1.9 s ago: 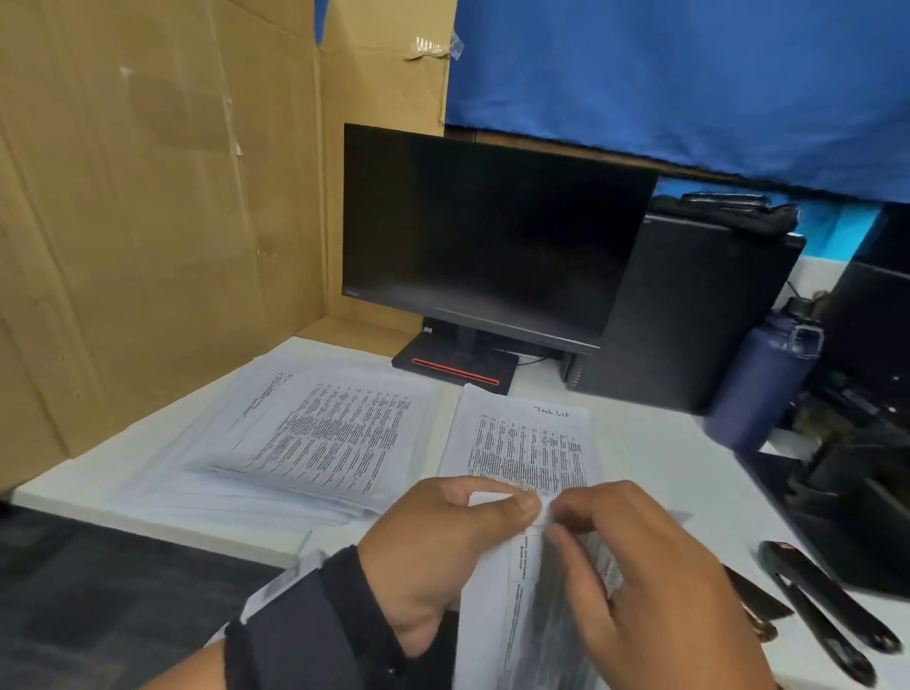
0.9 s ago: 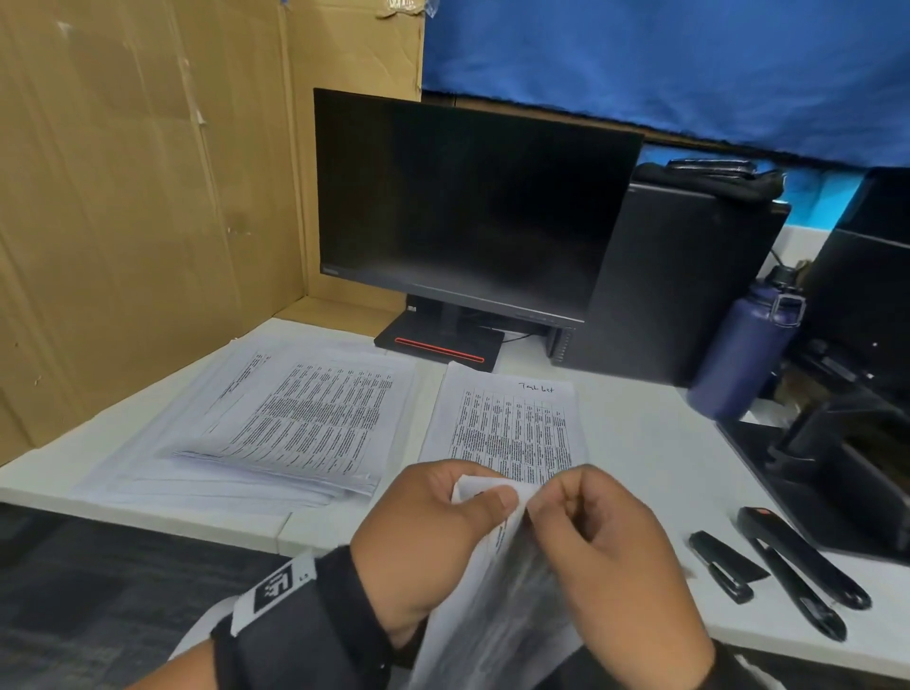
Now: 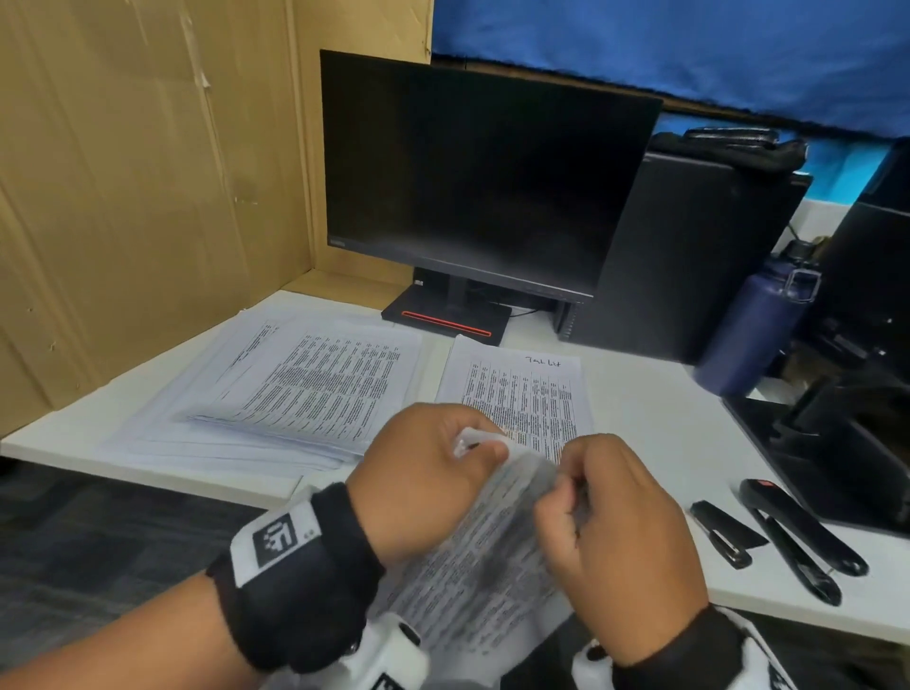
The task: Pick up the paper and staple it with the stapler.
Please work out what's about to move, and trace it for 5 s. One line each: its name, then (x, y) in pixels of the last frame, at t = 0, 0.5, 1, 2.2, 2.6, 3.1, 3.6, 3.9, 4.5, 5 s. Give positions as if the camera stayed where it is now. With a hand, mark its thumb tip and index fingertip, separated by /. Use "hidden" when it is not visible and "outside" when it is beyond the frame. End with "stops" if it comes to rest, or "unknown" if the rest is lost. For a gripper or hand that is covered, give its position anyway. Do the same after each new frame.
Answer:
printed paper packet: (483, 562) (394, 377) (433, 382) (487, 457) (538, 439) (532, 461) (556, 440) (585, 381) (559, 380) (550, 375)
left hand: (498, 441)/(501, 458) (320, 229)/(337, 253) (358, 236)/(371, 249) (394, 306)/(421, 312) (435, 400)/(451, 399) (408, 351)/(423, 324) (434, 354)/(467, 371) (457, 359)/(463, 344) (461, 391)/(464, 375) (451, 379)/(466, 352)
right hand: (560, 485)/(565, 491) (491, 653)/(489, 655) (498, 628)/(478, 641) (547, 460)/(553, 428) (613, 445)/(601, 446) (610, 468)/(592, 448) (628, 448)/(613, 422) (676, 388)/(665, 354) (616, 413)/(632, 373) (637, 389)/(628, 356)

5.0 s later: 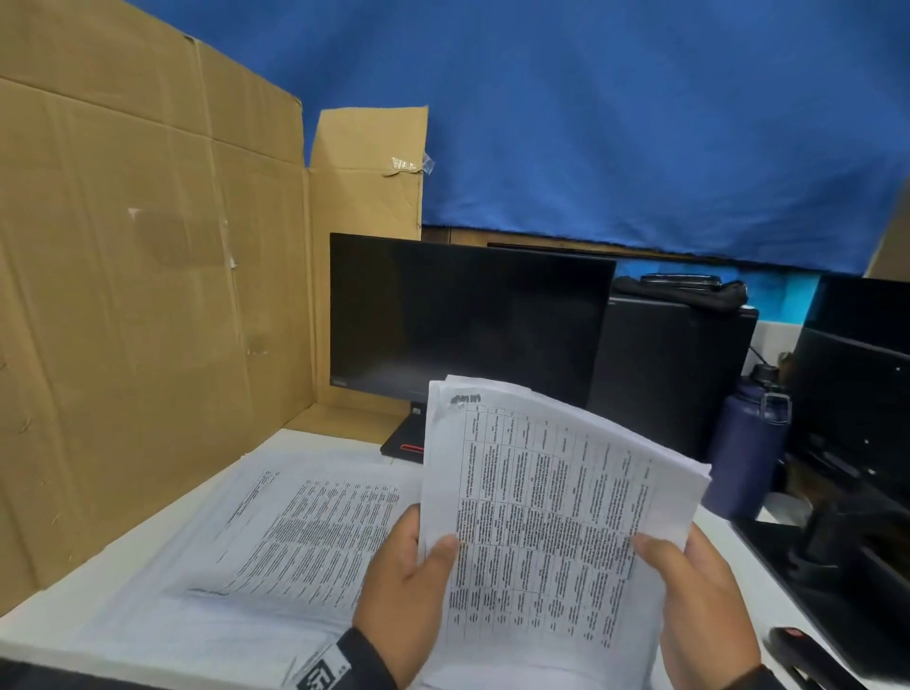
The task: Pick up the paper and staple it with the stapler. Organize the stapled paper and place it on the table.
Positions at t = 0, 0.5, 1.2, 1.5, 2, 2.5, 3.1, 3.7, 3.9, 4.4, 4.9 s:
printed paper packet: (547, 529) (548, 529) (557, 483) (542, 461) (544, 469) (529, 491) (535, 528) (512, 521) (484, 522) (554, 629) (600, 679)
black stapler with orange tab: (813, 660) (813, 660) (813, 660) (813, 660) (813, 660) (813, 660) (813, 660) (813, 660) (828, 639) (871, 578) (863, 545)
left hand: (451, 536)/(464, 508) (445, 513)/(466, 499) (449, 530)/(475, 517) (454, 407)/(463, 443) (489, 467)/(414, 382) (477, 506)/(473, 480) (473, 537)/(472, 509) (443, 509)/(456, 522) (425, 493)/(425, 518) (479, 581)/(473, 610) (552, 635)/(550, 646)
right hand: (635, 540)/(620, 506) (624, 514)/(614, 491) (616, 513)/(625, 488) (640, 465)/(712, 361) (666, 477)/(667, 470) (619, 548)/(626, 532) (601, 584)/(605, 560) (590, 569)/(580, 560) (743, 563)/(746, 571) (871, 544)/(843, 554) outside/(783, 500)

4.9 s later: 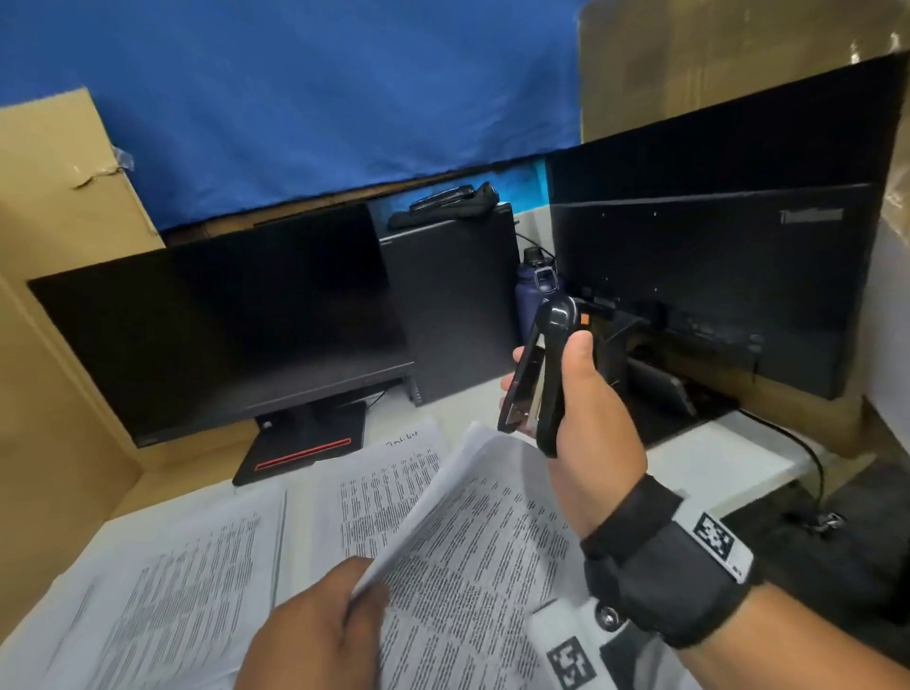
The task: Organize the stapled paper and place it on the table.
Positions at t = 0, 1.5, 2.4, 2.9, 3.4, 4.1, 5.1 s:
printed paper packet: (476, 569) (405, 556) (371, 542) (218, 575) stops
printed paper packet marked Task List: (185, 605) (185, 605) (185, 605) hidden hidden (225, 562) (391, 532)
black stapler with orange tab: (547, 373) (614, 388) (592, 478) (560, 538) stops
left hand: (387, 572)/(388, 582) (342, 554)/(356, 569) (364, 582)/(364, 580) unknown
right hand: (578, 325)/(507, 363) (589, 340)/(594, 351) (600, 463)/(633, 482) unknown

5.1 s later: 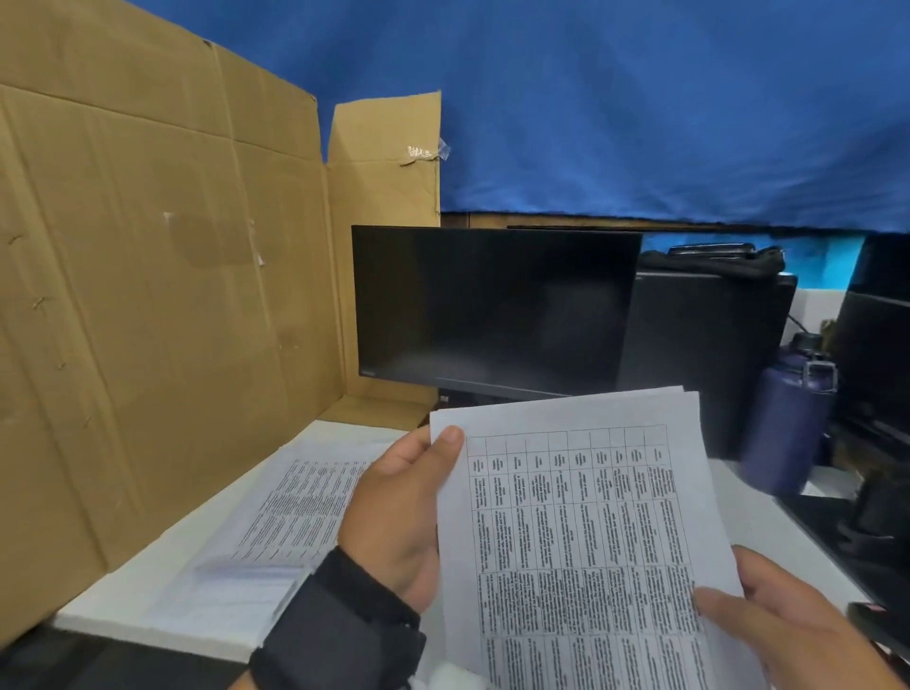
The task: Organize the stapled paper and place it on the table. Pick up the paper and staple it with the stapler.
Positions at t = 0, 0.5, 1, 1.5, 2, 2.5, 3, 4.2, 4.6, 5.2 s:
printed paper packet marked Task List: (583, 562) (543, 631) (564, 671) outside outside outside outside outside outside outside
small black staple remover: hidden hidden (782, 573) (634, 602) (637, 621) (639, 621) (633, 616) (618, 652) (618, 627) (747, 552)
left hand: (454, 437)/(474, 434) (442, 488)/(462, 501) (477, 521)/(493, 537) (575, 557)/(600, 569) (593, 577)/(603, 581) (578, 565)/(599, 572) (623, 575)/(603, 607) (594, 593)/(599, 602) (585, 588)/(596, 601) (507, 554)/(528, 566)
right hand: (690, 610)/(661, 583) (779, 621)/(779, 594) (758, 576)/(773, 572) (595, 627)/(613, 585) (599, 643)/(615, 608) (593, 643)/(612, 617) (603, 636)/(621, 585) (644, 622)/(599, 626) (590, 634)/(614, 633) (722, 553)/(734, 553)

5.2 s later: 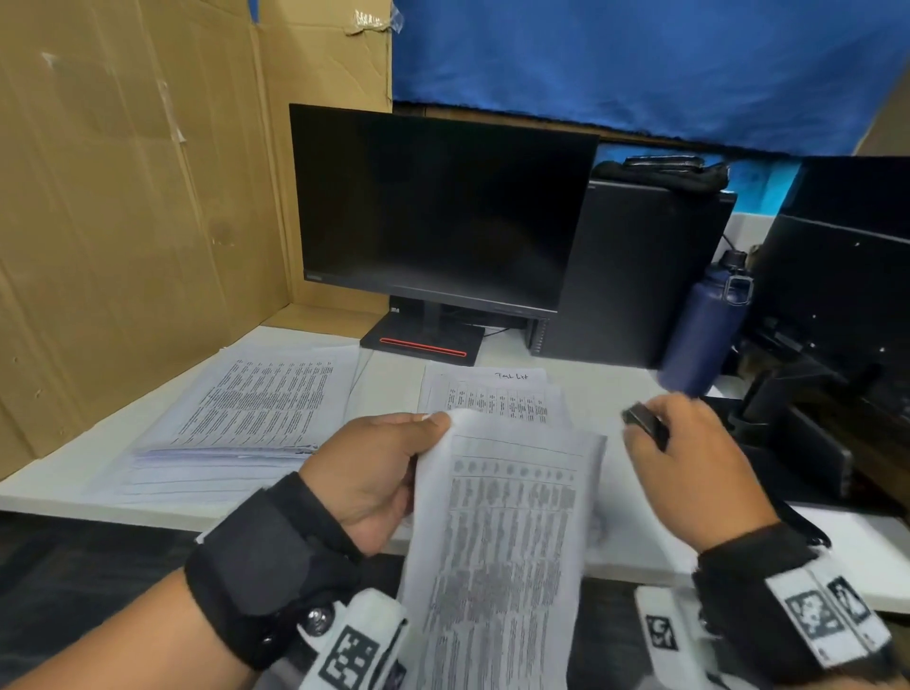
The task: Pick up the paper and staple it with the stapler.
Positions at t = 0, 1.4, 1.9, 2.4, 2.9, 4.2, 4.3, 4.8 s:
printed paper packet marked Task List: (500, 555) (491, 573) (502, 589) (472, 582) (479, 599) (453, 589) (453, 589) (436, 477)
small black staple remover: (647, 423) (704, 511) stops
left hand: (440, 425)/(459, 437) (506, 462)/(515, 482) (510, 465)/(514, 486) (491, 451)/(497, 466) (498, 461)/(498, 474) (471, 420)/(481, 442) (473, 425)/(486, 446) (386, 329)/(394, 351)
right hand: (627, 424)/(637, 424) (512, 487)/(516, 495) (527, 472)/(525, 507) (514, 474)/(506, 462) (511, 479)/(511, 482) (484, 437)/(490, 449) (488, 439)/(492, 453) (473, 534)/(476, 543)

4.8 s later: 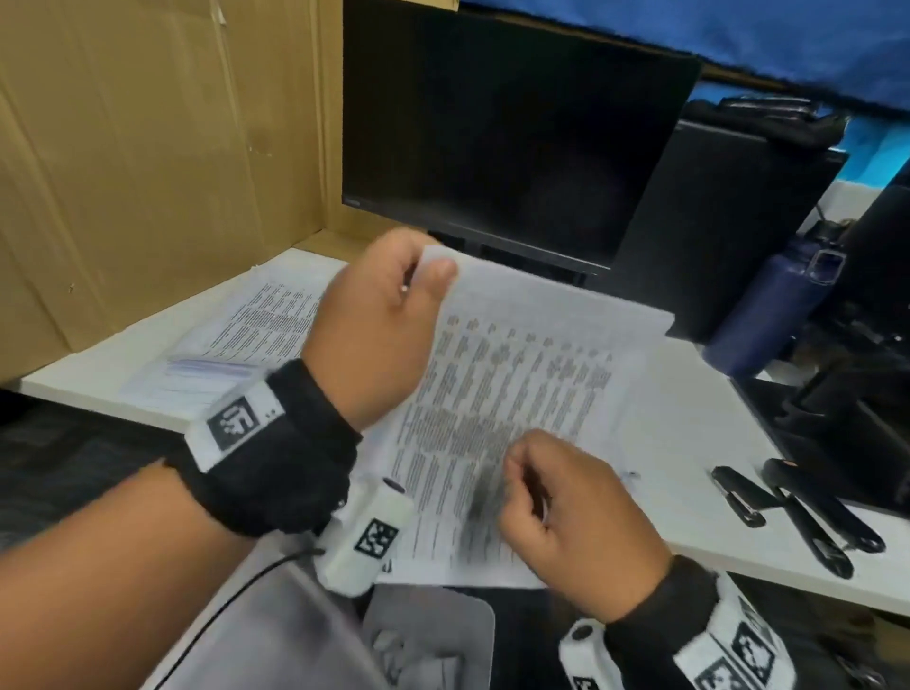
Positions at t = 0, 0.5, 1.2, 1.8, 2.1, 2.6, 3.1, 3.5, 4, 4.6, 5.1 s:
printed paper packet marked Task List: (483, 427) (471, 374) (483, 409) (587, 370) (623, 262) (568, 323) (591, 314) (603, 306) (591, 327) (569, 338) (557, 327)
left hand: (446, 257)/(451, 284) (395, 183)/(406, 199) (398, 246)/(414, 258) (468, 338)/(506, 328) (506, 266)/(505, 227) (476, 338)/(496, 315) (481, 318)/(493, 330) (501, 265)/(566, 137) (476, 307)/(494, 298) (473, 351)/(480, 329) (482, 366)/(491, 359)
right hand: (511, 490)/(514, 499) (478, 611)/(468, 599) (633, 471)/(631, 428) (661, 377)/(662, 360) (675, 320)/(705, 288) (637, 360)/(657, 333) (677, 341)/(757, 294) (665, 334)/(689, 340) (641, 355)/(658, 332) (606, 416)/(621, 379) (595, 366)/(607, 355)

